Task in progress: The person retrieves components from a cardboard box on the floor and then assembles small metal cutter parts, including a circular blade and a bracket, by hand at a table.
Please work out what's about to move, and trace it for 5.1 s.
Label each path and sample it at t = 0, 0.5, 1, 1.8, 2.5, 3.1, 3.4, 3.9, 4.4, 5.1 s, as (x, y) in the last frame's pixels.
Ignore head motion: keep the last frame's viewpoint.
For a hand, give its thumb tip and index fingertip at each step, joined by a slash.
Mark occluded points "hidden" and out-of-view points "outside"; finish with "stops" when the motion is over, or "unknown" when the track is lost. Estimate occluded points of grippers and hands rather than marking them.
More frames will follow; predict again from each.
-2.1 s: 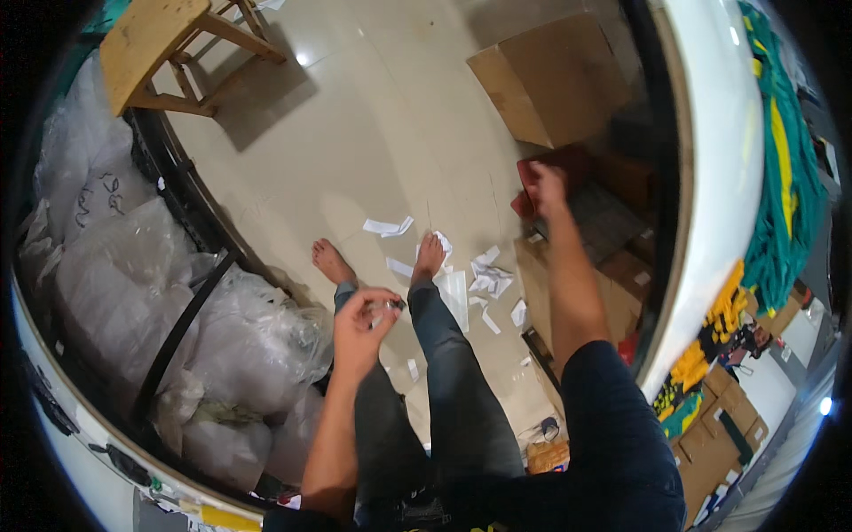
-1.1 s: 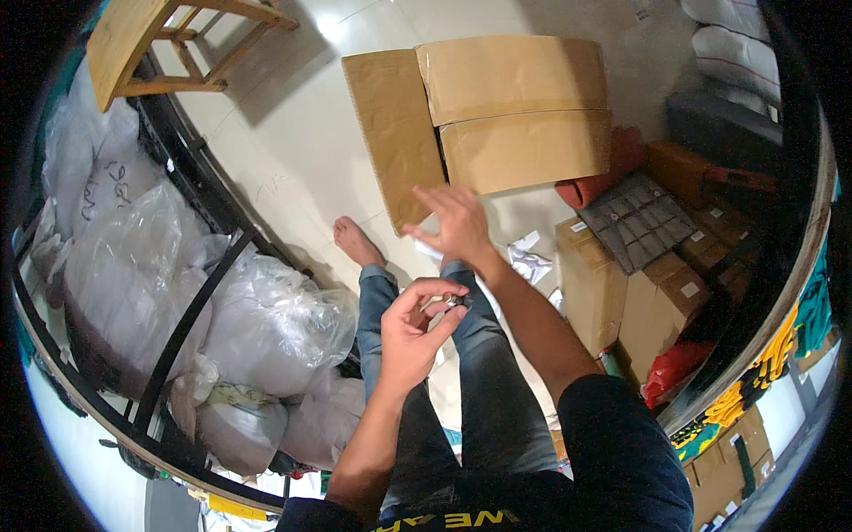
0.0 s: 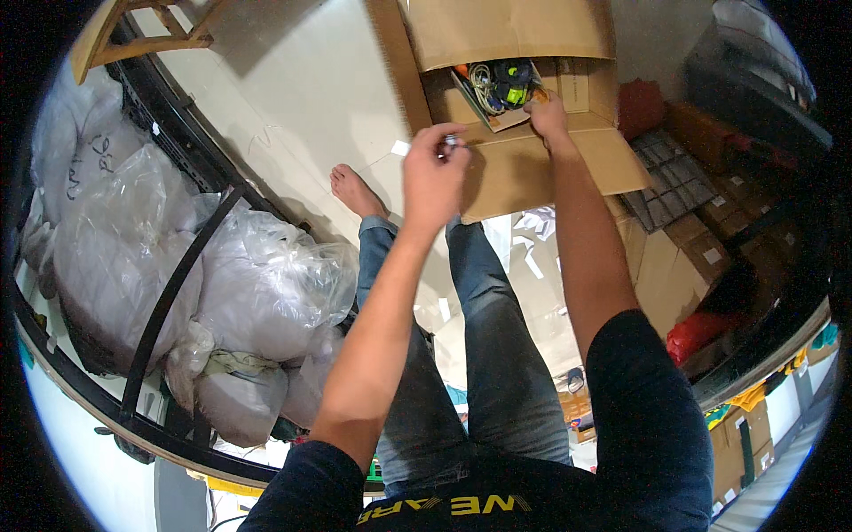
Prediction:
small cardboard box of tools and cords: (498, 90) (512, 95) (569, 73) (501, 82) (450, 55) (379, 75) (362, 88) (356, 98) stops
flat cardboard box with red label: hidden (487, 70) (487, 70) (487, 70) (487, 70) (487, 70) (487, 70) (487, 90) (484, 91) (492, 89)
left hand: (460, 147)/(463, 136) (439, 65)/(441, 76) (418, 0)/outside (426, 11)/outside (396, 38)/(395, 19) (322, 81)/(322, 58) (310, 111)/(308, 86) (313, 126)/(310, 107) (320, 123)/(310, 96) (326, 124)/(309, 95)
right hand: (530, 100)/(545, 90) (550, 119)/(545, 107) (599, 116)/(596, 103) (544, 135)/(542, 124) (506, 97)/(506, 82) (514, 99)/(548, 80) (484, 88)/(542, 78) (518, 82)/(553, 75) (505, 84)/(553, 84) (533, 71)/(555, 83)

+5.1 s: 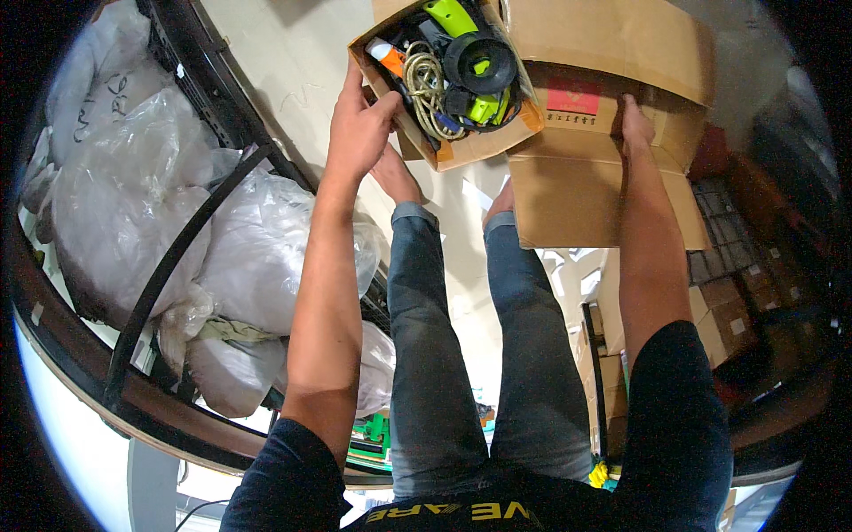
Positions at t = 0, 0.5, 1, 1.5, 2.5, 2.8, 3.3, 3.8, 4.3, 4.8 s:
large cardboard box: (592, 113) (592, 113) (592, 113) (592, 113) (570, 132) stops
small cardboard box of tools and cords: (446, 76) (444, 72) (432, 77) (429, 78) (427, 87) (424, 88) (432, 88) (434, 87) (435, 95) (385, 127)
flat cardboard box with red label: (572, 98) (575, 97) (593, 92) (590, 81) (565, 98) (576, 88) (579, 80) (579, 80) (579, 80) (559, 91)
metal case with white lid: hidden hidden (616, 136) (616, 136) (616, 136) (616, 136) (616, 136) (570, 121) (565, 129) (543, 140)
left hand: (396, 97)/(381, 55) (390, 87)/(381, 61) (380, 87)/(377, 69) (377, 88)/(371, 73) (374, 103)/(373, 84) (373, 99)/(373, 87) (381, 104)/(376, 82) (382, 101)/(378, 81) (382, 99)/(379, 82) (334, 168)/(325, 144)
right hand: (622, 93)/(637, 111) (638, 97)/(637, 108) (675, 84)/(658, 75) (600, 107)/(625, 110) (627, 131)/(637, 143) (626, 107)/(610, 101) (582, 129)/(585, 121) (573, 106)/(603, 114) (565, 137)/(580, 124) (549, 134)/(555, 118)

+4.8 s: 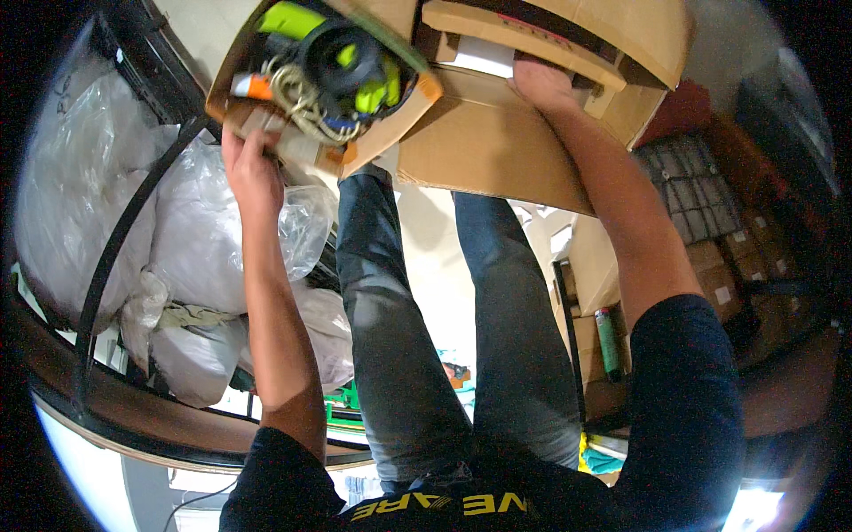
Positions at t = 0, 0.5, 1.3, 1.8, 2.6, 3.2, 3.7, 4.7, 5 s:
large cardboard box: (532, 77) (532, 77) (532, 77) (532, 77) (533, 38) (526, 46) stops
small cardboard box of tools and cords: (324, 80) (314, 151) (355, 121) (375, 113) (427, 127) stops
flat cardboard box with red label: (526, 35) (544, 44) (533, 28) outside hidden hidden hidden hidden hidden
metal case with white lid: (490, 59) (460, 95) (316, 125) (396, 11) outside (573, 33) (566, 13) (570, 5) (558, 3)
left hand: (264, 129)/(256, 105) (290, 208)/(268, 187) (326, 149)/(294, 121) (351, 141)/(345, 132) (393, 60)/(406, 78) (540, 27)/(558, 9) (505, 29)/(509, 26) outside outside
right hand: (515, 84)/(522, 67) (516, 73)/(510, 54) (514, 62)/(484, 60) (522, 19)/outside outside outside (617, 1)/outside outside outside

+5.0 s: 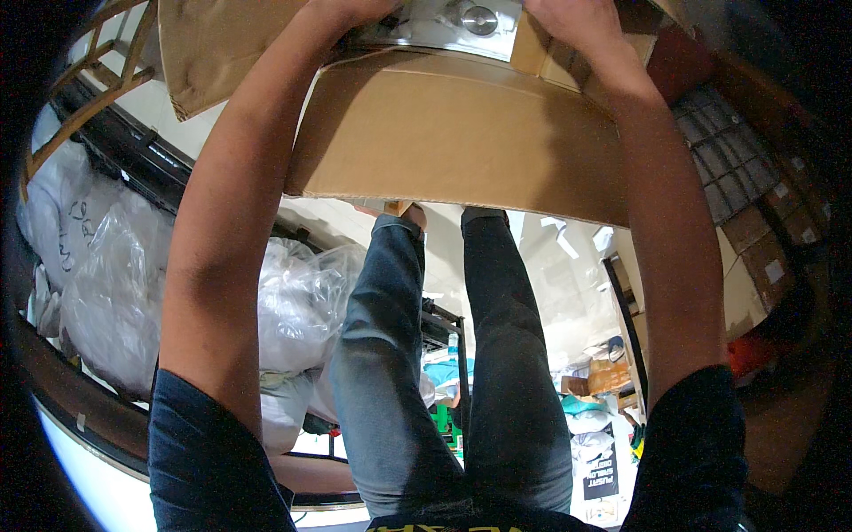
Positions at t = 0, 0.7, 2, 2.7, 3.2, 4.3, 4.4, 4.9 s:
metal case with white lid: (446, 25) (459, 26) (454, 13) (466, 17) (456, 19) (473, 32) (473, 24) (463, 23)
pale yellow paper leaflet: outside (419, 8) (480, 44) stops
left hand: outside (398, 20)/outside (395, 11)/(393, 10) (417, 5)/(415, 1) (415, 14)/(405, 12) (412, 57)/(415, 55) (407, 51)/(409, 49) (413, 37)/(415, 39)
right hand: outside outside outside (514, 6)/outside (520, 7)/outside (534, 32)/outside stops

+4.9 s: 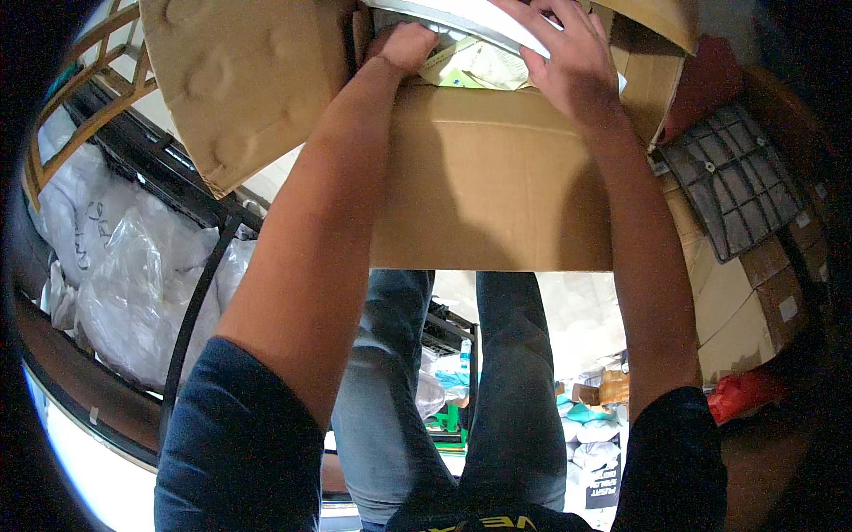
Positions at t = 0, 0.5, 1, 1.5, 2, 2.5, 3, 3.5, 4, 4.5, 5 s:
small cardboard box of tools and cords: hidden hidden hidden hidden hidden hidden hidden (349, 212) (392, 206) (489, 287) (480, 45)
metal case with white lid: (463, 40) (469, 45) (471, 52) (457, 48) (486, 55) (456, 57) (462, 52) (280, 166) stops
left hand: (423, 46)/(425, 48) (418, 48)/(419, 46) (423, 62)/(424, 47) (427, 67)/(429, 50) (440, 58)/(436, 51) (424, 51)/(420, 44) (360, 142)/(348, 134) (305, 248)/(315, 255) (303, 296)/(308, 305) (298, 313)/(304, 322) (322, 350)/(324, 348)
right hand: (538, 43)/outside (538, 40)/outside (541, 41)/outside (537, 39)/outside (540, 43)/outside (513, 44)/outside (497, 89)/(465, 55) (426, 291)/(417, 275) (455, 200)/(441, 171) (653, 311)/(638, 229) (583, 54)/outside

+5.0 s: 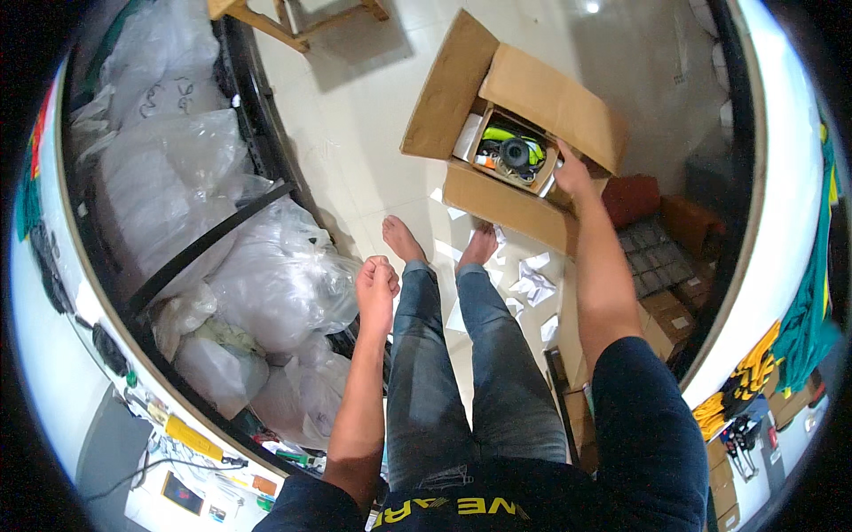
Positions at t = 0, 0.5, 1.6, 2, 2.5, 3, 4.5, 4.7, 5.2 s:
small cardboard box of tools and cords: (514, 152) (437, 324) hidden hidden hidden hidden hidden hidden hidden
left hand: (387, 265)/(388, 265) (357, 422)/(369, 423) (143, 518)/(136, 513) (143, 529)/(137, 521) (150, 528)/(145, 526) (149, 522)/(144, 518) (150, 525)/(140, 518) stops
right hand: (556, 168)/(554, 140) (370, 434)/(348, 413) (150, 523)/(144, 517) (140, 531)/(137, 528) (146, 531)/(136, 521) stops

